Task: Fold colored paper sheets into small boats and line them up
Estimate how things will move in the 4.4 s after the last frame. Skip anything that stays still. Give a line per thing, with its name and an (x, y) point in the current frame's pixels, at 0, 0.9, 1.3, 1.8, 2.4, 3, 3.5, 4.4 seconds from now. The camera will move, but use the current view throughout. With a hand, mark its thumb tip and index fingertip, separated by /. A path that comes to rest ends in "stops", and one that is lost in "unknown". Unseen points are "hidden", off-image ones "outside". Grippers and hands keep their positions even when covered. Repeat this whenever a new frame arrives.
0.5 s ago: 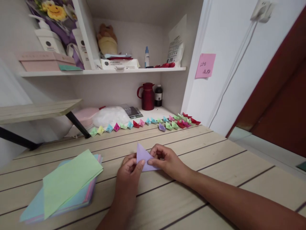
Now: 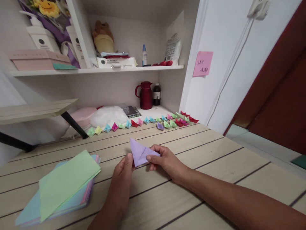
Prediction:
purple folded paper sheet: (142, 154) (149, 167) (154, 164) (154, 164) (151, 175) (147, 183) (150, 186) (152, 190)
left hand: (139, 155)/(142, 155) (147, 160)/(148, 162) (147, 160)/(147, 165) (145, 161)/(146, 167) (139, 169)/(140, 152) (135, 176)/(132, 161) (134, 186)/(141, 166) (151, 201)/(153, 181)
right hand: (146, 156)/(150, 157) (160, 142)/(151, 143) (158, 150)/(152, 146) (157, 161)/(150, 144) (150, 168)/(150, 161) (153, 173)/(147, 169) (155, 183)/(146, 175) (161, 186)/(156, 185)

